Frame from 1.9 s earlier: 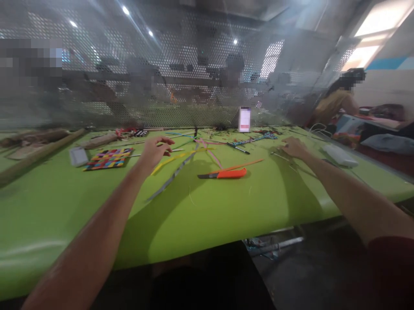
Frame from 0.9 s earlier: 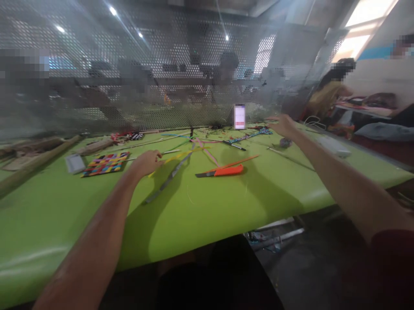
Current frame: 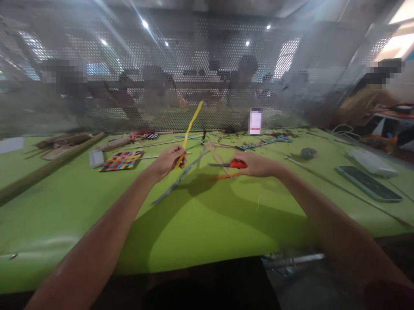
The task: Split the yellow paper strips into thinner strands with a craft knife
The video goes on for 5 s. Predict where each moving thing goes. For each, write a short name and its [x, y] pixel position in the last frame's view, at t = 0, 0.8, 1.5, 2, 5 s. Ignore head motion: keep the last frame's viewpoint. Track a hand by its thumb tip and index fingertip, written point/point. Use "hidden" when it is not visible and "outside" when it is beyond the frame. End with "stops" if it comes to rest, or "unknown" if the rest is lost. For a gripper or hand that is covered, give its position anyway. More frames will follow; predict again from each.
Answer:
yellow paper strip: [188, 133] [212, 166] [224, 148] [210, 146] [195, 150]
orange craft knife: hidden [226, 168] [237, 156] [234, 159] [228, 166]
left hand: [188, 150]/[185, 155] [217, 176]/[211, 178] [217, 170]/[213, 174] [221, 180]/[219, 183] [216, 166]/[214, 166]

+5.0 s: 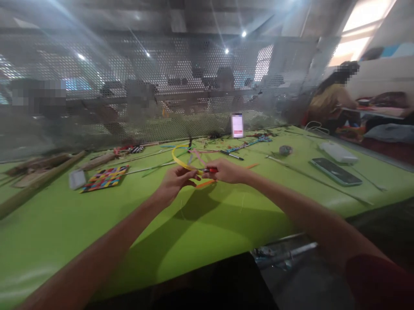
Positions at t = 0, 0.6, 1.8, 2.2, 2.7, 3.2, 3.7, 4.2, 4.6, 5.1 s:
yellow paper strip: [177, 160] [180, 165] [179, 171] stops
orange craft knife: [211, 171] [216, 173] [213, 189] stops
left hand: [198, 173]/[197, 172] [198, 178]/[197, 175] [205, 189]/[200, 185] [205, 189]/[200, 183] [205, 189]/[201, 183] [206, 190]/[202, 185] [206, 190]/[204, 185] stops
right hand: [203, 176]/[212, 177] [208, 177]/[217, 181] [202, 185]/[213, 190] stops

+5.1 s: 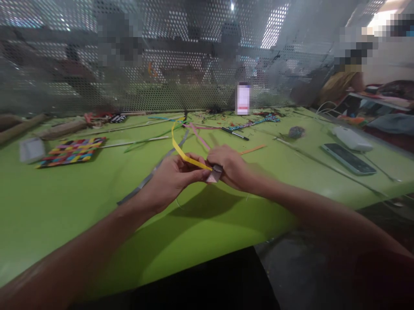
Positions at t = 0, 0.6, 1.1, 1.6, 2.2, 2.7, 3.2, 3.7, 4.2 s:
orange craft knife: [217, 171] [216, 170] [216, 169] [215, 171] [214, 170] [214, 171] [214, 170] [212, 171] [218, 162]
right hand: [203, 168]/[215, 173] [204, 169]/[213, 174] [204, 170]/[210, 175] [203, 171]/[209, 176] [204, 172]/[208, 176] [202, 172]/[207, 177] [200, 172]/[208, 176] [202, 171]/[208, 175] [212, 163]/[216, 169]

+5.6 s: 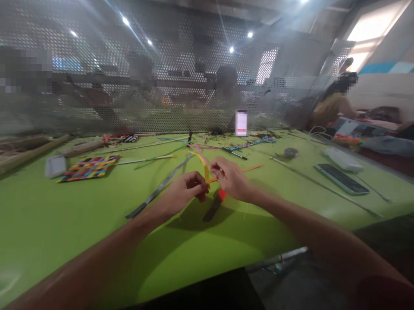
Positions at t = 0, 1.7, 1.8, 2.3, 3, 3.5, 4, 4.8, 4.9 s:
yellow paper strip: [202, 160] [204, 188] [205, 189] [207, 190] [207, 180] [178, 148] [179, 147] [174, 156] [176, 157]
orange craft knife: [219, 201] [219, 201] [219, 201] [219, 201] [219, 201] [218, 197] [210, 150] [200, 173] [202, 175]
left hand: [209, 186]/[205, 189] [169, 205]/[162, 202] [171, 206]/[163, 202] [172, 208]/[165, 205] [179, 196]/[174, 198] [182, 165]/[179, 164] [187, 164]/[186, 166] [196, 175]/[196, 174] [197, 175]/[197, 176]
right hand: [214, 169]/[215, 173] [300, 137]/[302, 136] [295, 143]/[296, 142] [299, 142]/[300, 141] [291, 130]/[293, 128] [225, 190]/[215, 193] [210, 157]/[215, 158] [200, 180]/[197, 176] [201, 182]/[198, 177]

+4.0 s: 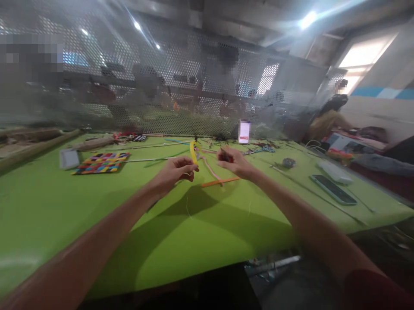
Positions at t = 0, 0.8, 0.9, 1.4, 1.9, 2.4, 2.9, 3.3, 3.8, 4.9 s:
yellow paper strip: [193, 151] [187, 158] [188, 159] [182, 163] [179, 160] [186, 160] [187, 157] [181, 158] [173, 159] [166, 167]
orange craft knife: [224, 156] [212, 175] [214, 176] [212, 184] [301, 180] [223, 163] [208, 180] [208, 174] [208, 173] [213, 172]
left hand: [199, 167]/[196, 168] [206, 176]/[204, 176] [206, 177]/[205, 178] [199, 176]/[201, 179] [199, 174]/[199, 178] [204, 172]/[204, 175] [201, 173]/[200, 176] [198, 170]/[197, 174] [200, 171]/[199, 173] [204, 173]/[203, 171]
right hand: [219, 162]/[223, 163] [208, 182]/[205, 178] [209, 184]/[205, 179] [209, 188]/[206, 185] [280, 182]/[276, 189] [215, 174]/[224, 176] [206, 184]/[206, 185] [202, 181]/[204, 183] [201, 178]/[207, 182] [204, 175]/[205, 181]

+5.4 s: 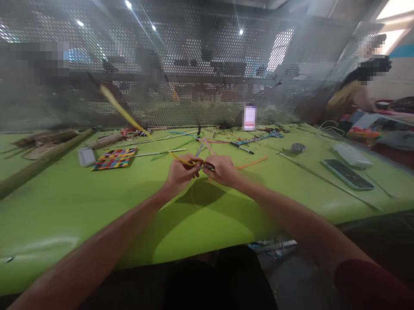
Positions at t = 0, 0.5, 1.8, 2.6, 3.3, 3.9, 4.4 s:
yellow paper strip: [146, 133] [158, 132] [182, 148] [186, 153] stops
left hand: [206, 164]/[203, 163] [204, 166]/[200, 165] [202, 160]/[201, 164] [206, 164]/[207, 167] [208, 170]/[207, 175] [206, 171]/[207, 173] [206, 171]/[208, 171]

